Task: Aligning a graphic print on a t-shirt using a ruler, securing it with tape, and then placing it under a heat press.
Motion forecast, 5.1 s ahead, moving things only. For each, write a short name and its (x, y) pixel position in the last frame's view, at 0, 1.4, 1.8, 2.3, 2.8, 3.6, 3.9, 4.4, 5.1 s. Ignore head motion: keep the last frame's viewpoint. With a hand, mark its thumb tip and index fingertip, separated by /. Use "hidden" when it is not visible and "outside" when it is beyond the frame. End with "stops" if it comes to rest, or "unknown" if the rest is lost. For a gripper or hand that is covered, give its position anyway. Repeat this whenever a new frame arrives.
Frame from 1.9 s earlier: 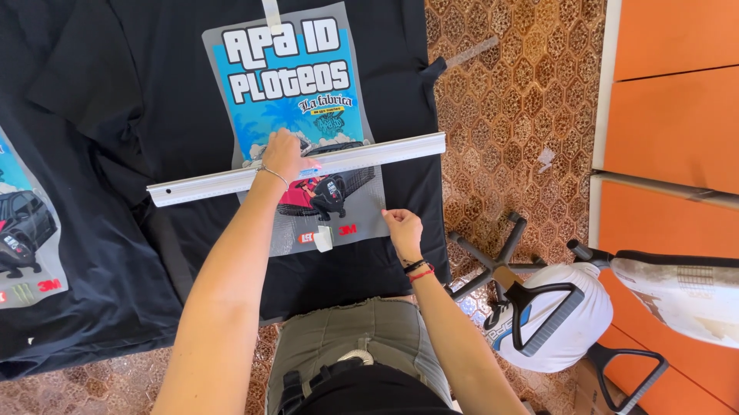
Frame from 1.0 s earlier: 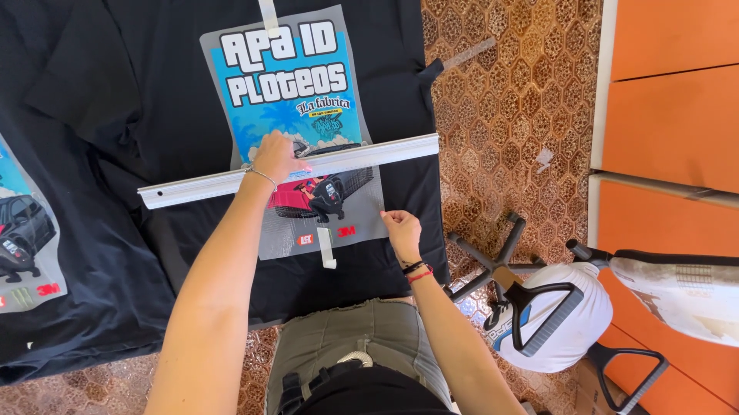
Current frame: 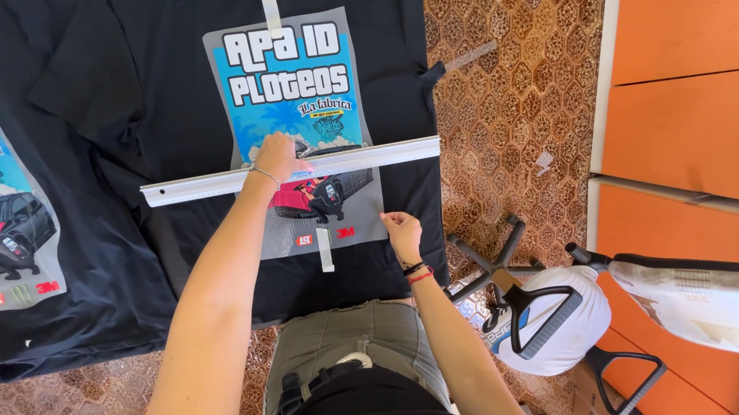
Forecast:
long white metal ruler: (292, 171) (292, 170) (292, 171) (300, 180) (312, 219) (299, 193) (299, 191) (297, 186) (294, 183)
left hand: (312, 170)/(292, 160) (312, 171)/(291, 157) (312, 170)/(293, 157) (301, 178)/(299, 182) (260, 238)/(264, 243) (186, 218)/(174, 216) (188, 216)/(176, 217) (186, 214)/(172, 211) (186, 214)/(171, 212)
right hand: (382, 215)/(385, 218) (383, 214)/(386, 216) (383, 214)/(388, 216) (359, 224)/(366, 210) (362, 232)/(361, 209) (342, 196)/(326, 173) (338, 192)/(320, 169) (337, 189)/(322, 168) (334, 186)/(317, 163)

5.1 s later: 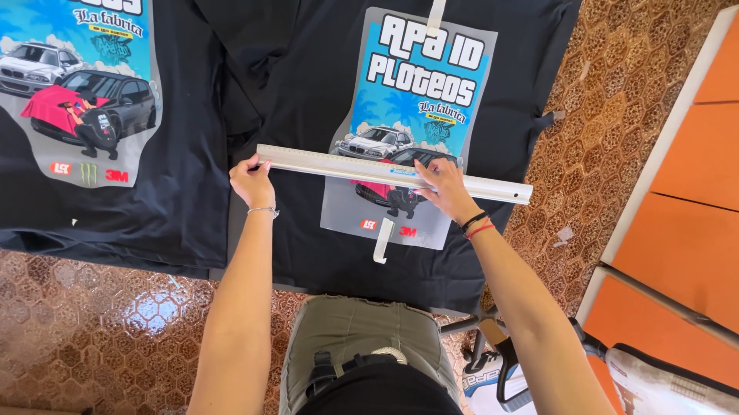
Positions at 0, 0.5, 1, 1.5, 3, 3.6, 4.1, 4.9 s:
long white metal ruler: (395, 174) (395, 174) (330, 238) (144, 256) (160, 170) (170, 168) stops
left hand: (270, 163)/(258, 156) (270, 163)/(258, 156) (327, 234)/(322, 226) (38, 229)/(66, 207) (161, 168)/(157, 164) (340, 227)/(339, 200) (349, 233)/(347, 199) unknown
right hand: (418, 190)/(412, 164) (417, 191)/(413, 166) (364, 270)/(369, 243) (392, 268)/(385, 281) (381, 257)/(375, 269) (374, 256)/(374, 264) (374, 248)/(372, 267) (377, 241)/(375, 265)

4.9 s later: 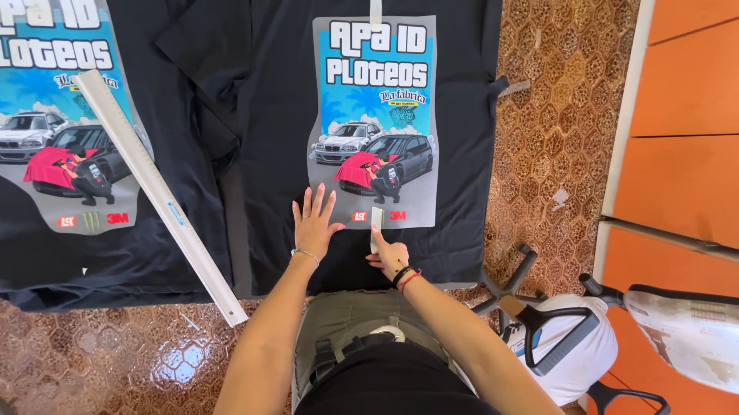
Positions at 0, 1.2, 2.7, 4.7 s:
black t-shirt: (368, 122) (368, 122) (577, 167) outside
blue graphic transfer sheet: (374, 121) (374, 121) (578, 199) outside
strip of masking tape: (376, 227) (379, 232) (494, 226) hidden
right hand: (371, 227)/(376, 252) (418, 213)/(420, 229) outside outside

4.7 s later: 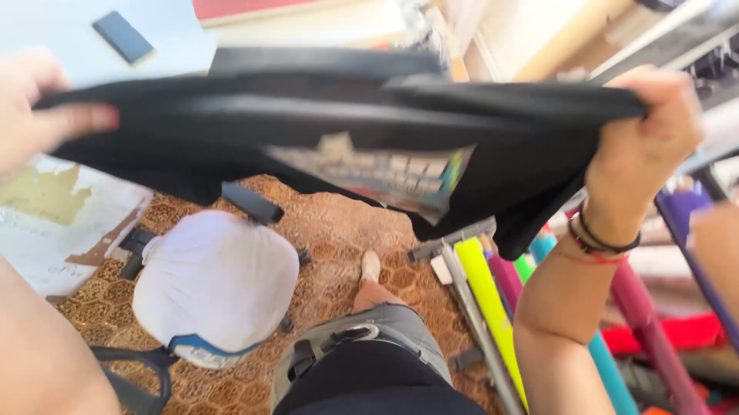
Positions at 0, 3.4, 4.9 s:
black t-shirt: (346, 136) (288, 62) (392, 117)
blue graphic transfer sheet: (375, 179) hidden (251, 168)
left hand: (114, 115)/(62, 113) (11, 42)/outside (167, 19)/(179, 42)
right hand: (617, 84)/(610, 93) (508, 20)/(512, 6) (499, 48)/(506, 46)

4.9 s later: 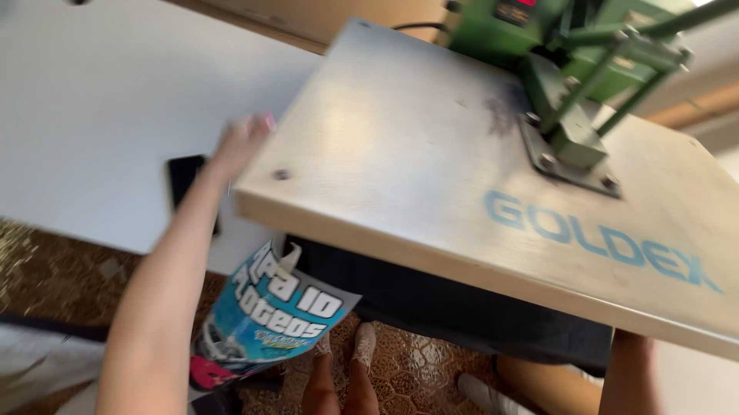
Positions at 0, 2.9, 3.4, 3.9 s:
black t-shirt: (450, 309) outside outside outside
blue graphic transfer sheet: (263, 319) outside outside outside
left hand: (277, 118)/(279, 130) outside unknown
right hand: (619, 365)/(629, 367) outside outside outside

